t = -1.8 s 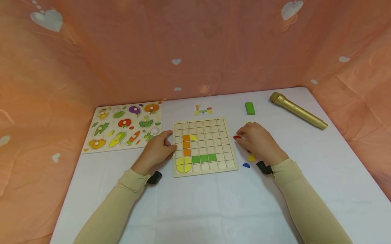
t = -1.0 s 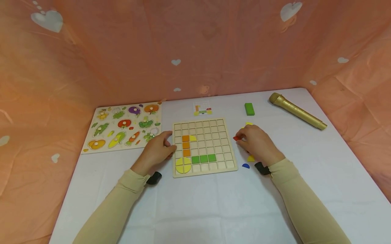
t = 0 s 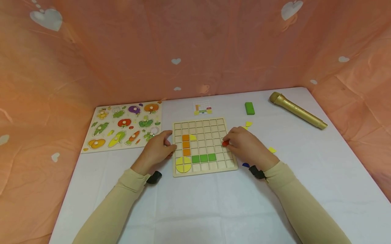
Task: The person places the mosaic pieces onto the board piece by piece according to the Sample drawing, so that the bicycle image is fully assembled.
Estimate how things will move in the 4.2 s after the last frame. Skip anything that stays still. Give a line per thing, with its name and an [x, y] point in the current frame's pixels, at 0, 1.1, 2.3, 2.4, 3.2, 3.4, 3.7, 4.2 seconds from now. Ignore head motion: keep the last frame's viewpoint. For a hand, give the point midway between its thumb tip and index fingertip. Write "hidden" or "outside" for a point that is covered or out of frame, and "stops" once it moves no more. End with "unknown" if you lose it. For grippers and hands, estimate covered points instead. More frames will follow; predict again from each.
red quarter-circle mosaic piece: [225, 144] [219, 149] stops
right hand: [224, 145] [218, 150] [217, 151] [217, 151] [222, 148] [233, 147] [246, 148] [247, 150]

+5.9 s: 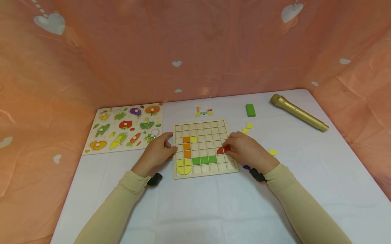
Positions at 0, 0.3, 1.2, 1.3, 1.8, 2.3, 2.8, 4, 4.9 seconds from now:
yellow quarter-circle mosaic piece: [252, 160] [252, 160] [252, 160] [252, 160] [252, 160] [252, 160] [252, 160] [237, 156] [222, 159]
right hand: [223, 151] [223, 151] [223, 151] [223, 151] [223, 151] [225, 150] [249, 153] [237, 157] [219, 160]

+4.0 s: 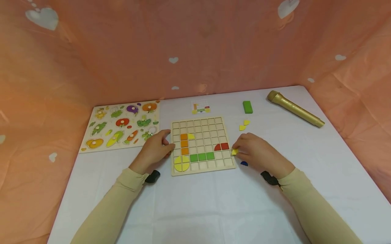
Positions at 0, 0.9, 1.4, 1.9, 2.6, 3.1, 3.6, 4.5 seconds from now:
yellow quarter-circle mosaic piece: [235, 152] [220, 155] stops
right hand: [234, 153] [217, 157] [217, 156] [217, 156] [217, 157] [217, 157] [237, 152] [266, 148]

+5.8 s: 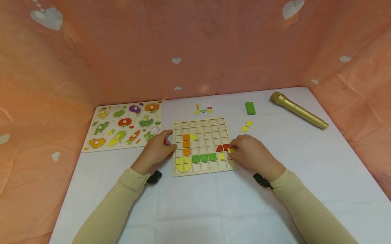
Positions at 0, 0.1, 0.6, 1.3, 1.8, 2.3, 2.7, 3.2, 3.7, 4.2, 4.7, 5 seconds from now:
yellow quarter-circle mosaic piece: [244, 129] [244, 129] [244, 129] [244, 129] [244, 129] [243, 129] [243, 130] [240, 139] [226, 160] [222, 163] stops
right hand: [228, 153] [227, 154] [226, 156] [225, 157] [234, 145] [241, 129] [240, 131] [237, 141] [223, 162] [220, 166] stops

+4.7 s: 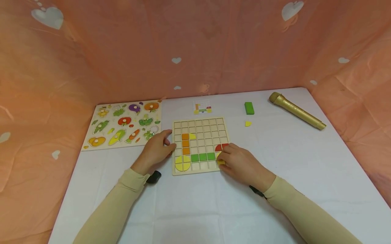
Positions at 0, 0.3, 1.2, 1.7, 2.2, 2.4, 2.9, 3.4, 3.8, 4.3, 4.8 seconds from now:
yellow quarter-circle mosaic piece: [248, 124] [248, 124] [248, 124] [248, 123] [248, 124] [247, 125] [241, 136] [229, 157] [229, 160] stops
right hand: [218, 165] [217, 165] [239, 138] [247, 125] [245, 126] [244, 127] [238, 138] [228, 159] [227, 163] stops

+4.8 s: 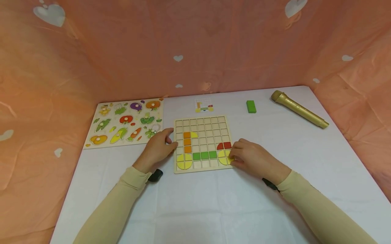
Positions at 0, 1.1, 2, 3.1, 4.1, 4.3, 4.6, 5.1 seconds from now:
blue semicircle mosaic piece: hidden hidden [246, 162] [247, 161] [238, 156] [225, 157] [209, 161] hidden
right hand: [229, 162] [219, 158] [243, 165] [248, 166] [237, 159] [224, 160] [210, 164] unknown

